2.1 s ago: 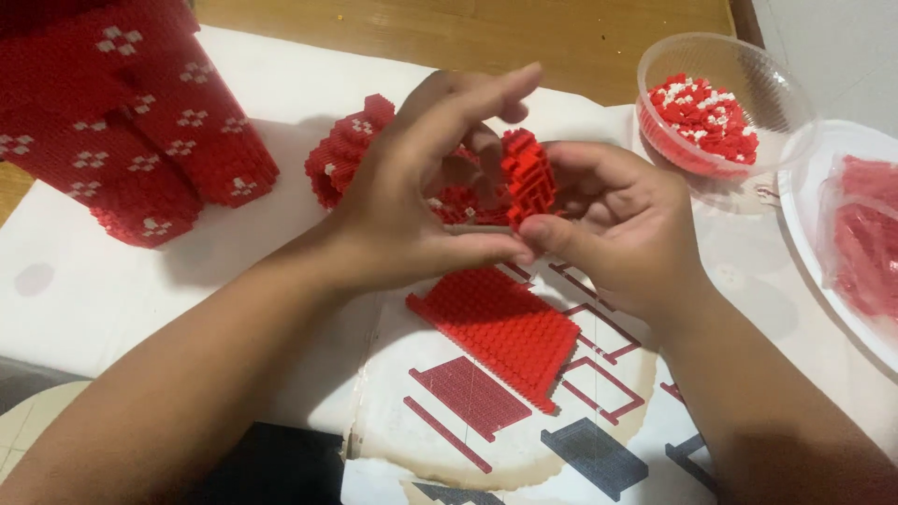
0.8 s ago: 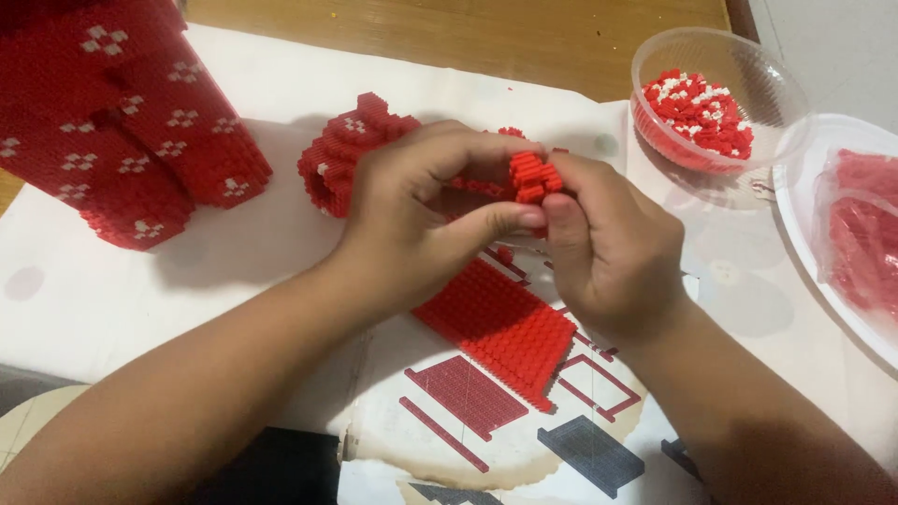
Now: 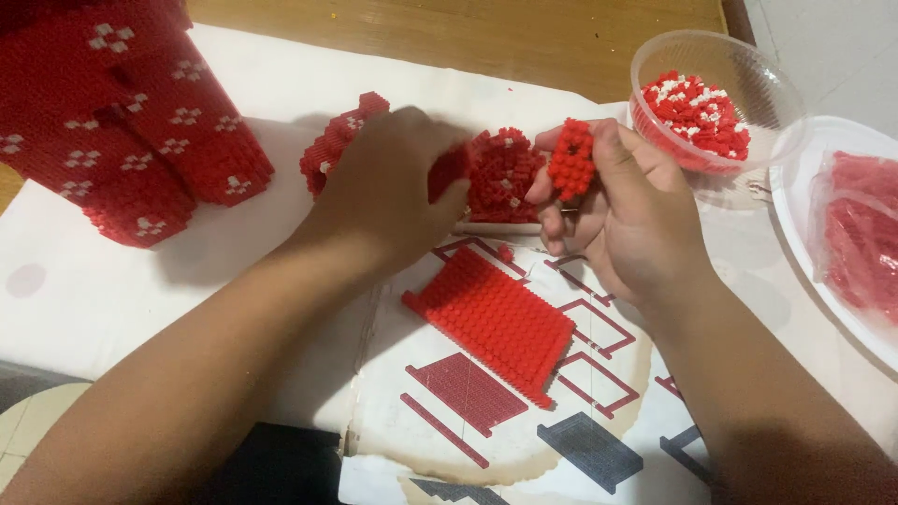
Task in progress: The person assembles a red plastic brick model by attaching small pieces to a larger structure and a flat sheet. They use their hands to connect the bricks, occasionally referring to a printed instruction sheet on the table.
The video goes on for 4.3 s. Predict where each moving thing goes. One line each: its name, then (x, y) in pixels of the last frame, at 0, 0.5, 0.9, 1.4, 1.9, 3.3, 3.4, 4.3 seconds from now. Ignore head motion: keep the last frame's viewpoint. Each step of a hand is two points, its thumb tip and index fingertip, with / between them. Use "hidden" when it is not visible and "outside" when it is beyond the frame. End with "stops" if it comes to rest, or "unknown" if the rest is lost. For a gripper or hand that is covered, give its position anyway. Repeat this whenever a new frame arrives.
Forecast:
small red brick cluster: (571, 159) (539, 170) (534, 174) (528, 190) (528, 181) (508, 170) (510, 176) (532, 186)
left hand: (456, 181)/(442, 184) (511, 174)/(520, 136) (502, 171)/(515, 144) (516, 184)/(520, 185) (518, 180)/(519, 180) (497, 168)/(510, 152) (501, 177)/(513, 159) (518, 184)/(524, 153)
right hand: (600, 120)/(544, 140) (527, 193)/(558, 156) (552, 165)/(545, 171) (537, 174)/(532, 188) (548, 168)/(547, 182) (522, 177)/(523, 150) (517, 180)/(516, 162) (543, 167)/(545, 156)

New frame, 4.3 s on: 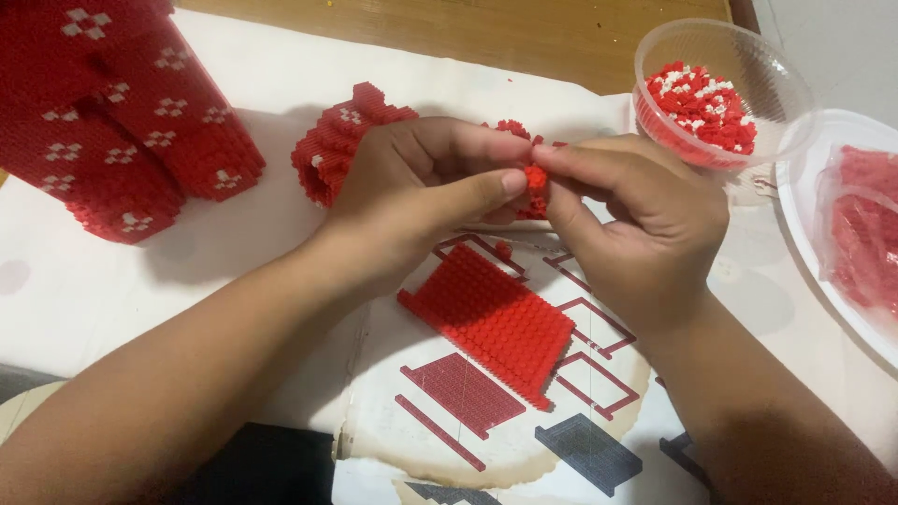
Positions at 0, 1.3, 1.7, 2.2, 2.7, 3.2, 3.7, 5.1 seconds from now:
flat red brick plate: (490, 323) (490, 323) (490, 323) (490, 323) (490, 323) (490, 323) (490, 323) (460, 199)
small red brick cluster: (535, 184) (544, 179) (546, 184) (539, 181) (537, 177) (539, 168) (598, 150) hidden
left hand: (520, 182)/(526, 149) (542, 202)/(527, 183) (544, 205)/(528, 193) (544, 205)/(521, 194) (539, 193)/(517, 181) (588, 272)/(570, 260) (482, 203)/(485, 200) (506, 235)/(497, 224)
right hand: (546, 164)/(548, 152) (546, 169)/(554, 162) (546, 173)/(556, 174) (541, 166)/(550, 170) (546, 171)/(539, 158) (537, 146)/(552, 157) (592, 129)/(605, 140) (581, 168)/(574, 174)

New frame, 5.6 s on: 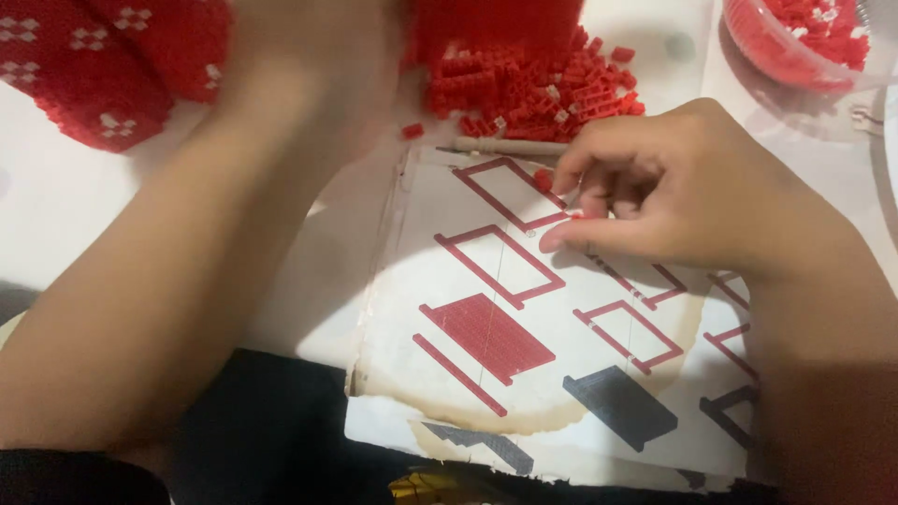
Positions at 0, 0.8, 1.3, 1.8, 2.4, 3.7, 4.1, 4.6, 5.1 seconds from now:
flat red brick plate: (537, 86) outside outside outside outside (556, 7) (556, 7) outside (584, 2)
short red brick strip: (577, 215) (567, 245) stops
tiny red brick: (543, 180) (592, 118) (628, 73) (624, 90) (614, 95) (609, 97) hidden hidden hidden
right hand: (554, 254)/(565, 205) (534, 190)/(571, 203) (642, 72)/(652, 59) (625, 94)/(650, 73) (618, 100)/(639, 69) (638, 57)/(628, 78) (650, 74)/(621, 87) (633, 75)/(672, 14) (617, 118)/(610, 122)

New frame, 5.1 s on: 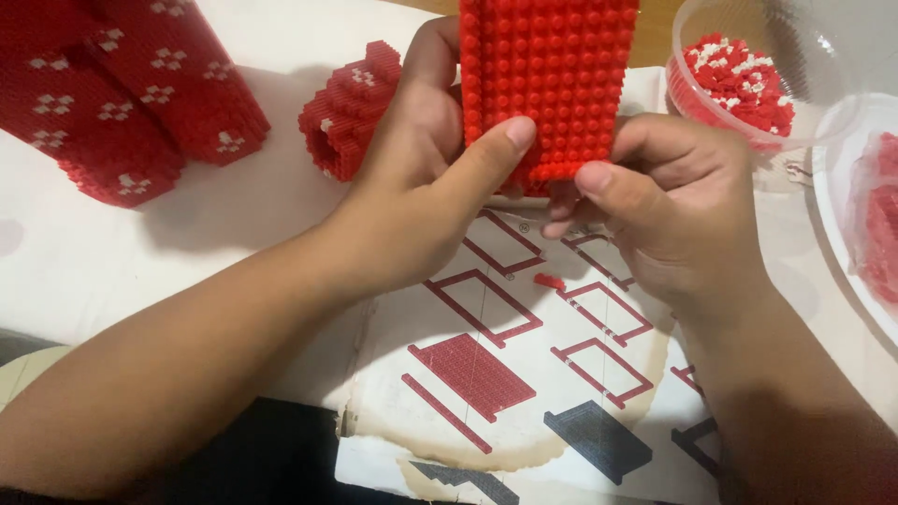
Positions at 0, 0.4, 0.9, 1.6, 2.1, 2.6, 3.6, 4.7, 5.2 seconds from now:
flat red brick plate: (544, 87) (533, 80) (526, 55) outside outside outside outside stops
left hand: (526, 118)/(520, 48) (515, 107)/(511, 60) (490, 112)/(516, 73) outside outside outside (9, 86)/(68, 63) outside (353, 207)/(346, 210)
right hand: (581, 171)/(577, 173) (635, 169)/(567, 172) (608, 184)/(588, 209) (581, 200)/(552, 206) (580, 200)/(552, 207) (582, 204)/(555, 210) (588, 208)/(563, 215) (570, 165)/(538, 192) (696, 79)/(668, 97)

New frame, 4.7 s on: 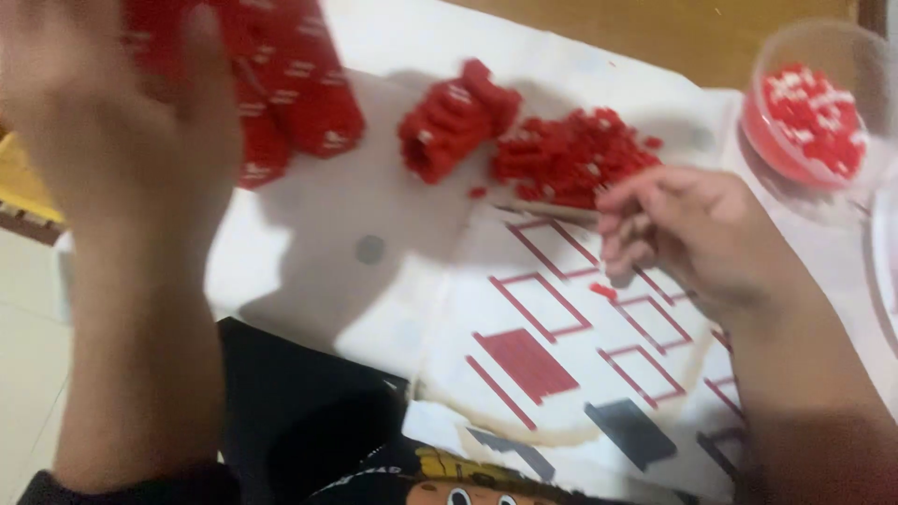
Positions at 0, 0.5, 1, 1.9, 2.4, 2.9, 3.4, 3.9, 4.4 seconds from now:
short red brick strip: (603, 290) (603, 290) hidden hidden (603, 271) (603, 276) (600, 264) (610, 266) (615, 264)
left hand: (181, 8)/outside (457, 228)/(453, 231) (599, 335)/(626, 300) (603, 306)/(612, 295) (593, 295)/(597, 281) (234, 92)/(194, 111) (171, 54)/outside (129, 35)/outside (142, 18)/outside
right hand: (639, 194)/(605, 214) (776, 131)/(745, 144) (656, 281)/(700, 321) (628, 299)/(634, 323) (615, 283)/(640, 318) (612, 282)/(640, 318) (605, 266)/(628, 299) (615, 263)/(635, 292) (621, 257)/(639, 290)

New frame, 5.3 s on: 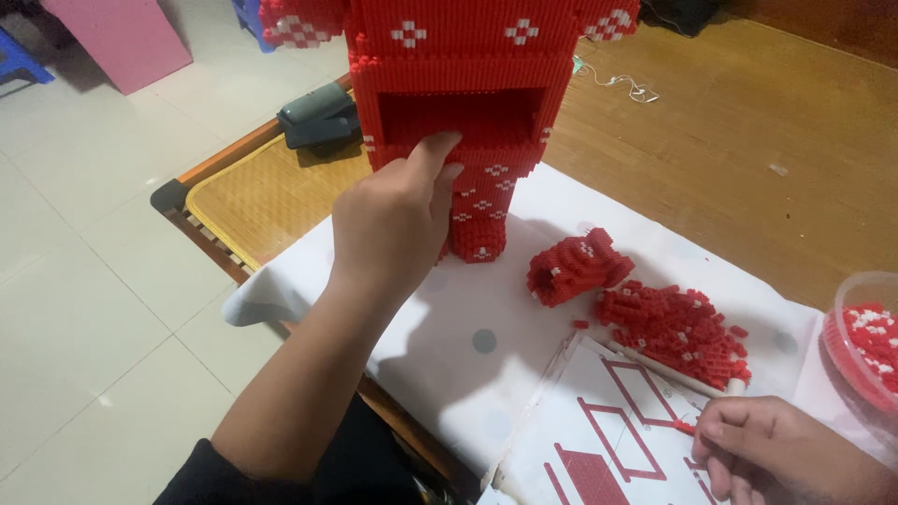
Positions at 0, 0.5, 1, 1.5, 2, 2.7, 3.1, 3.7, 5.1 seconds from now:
flat red brick plate: (470, 133) (470, 133) (470, 133) (470, 133) (470, 133) (485, 144) (641, 394) (822, 352) (761, 332)
left hand: (446, 171)/(447, 140) (484, 198)/(469, 129) (495, 222)/(485, 136) (503, 222)/(484, 128) (508, 223)/(472, 120) (457, 176)/(464, 136) (523, 383)/(549, 333) (720, 302)/(746, 274) (730, 350)/(723, 295)
right hand: (699, 421)/(700, 461) (695, 422)/(695, 460) (696, 424)/(694, 458) (694, 421)/(693, 454) (692, 418)/(693, 453) (692, 418)/(693, 450) (698, 435)/(706, 464) (748, 383)/(752, 398) (766, 349)/(761, 364)

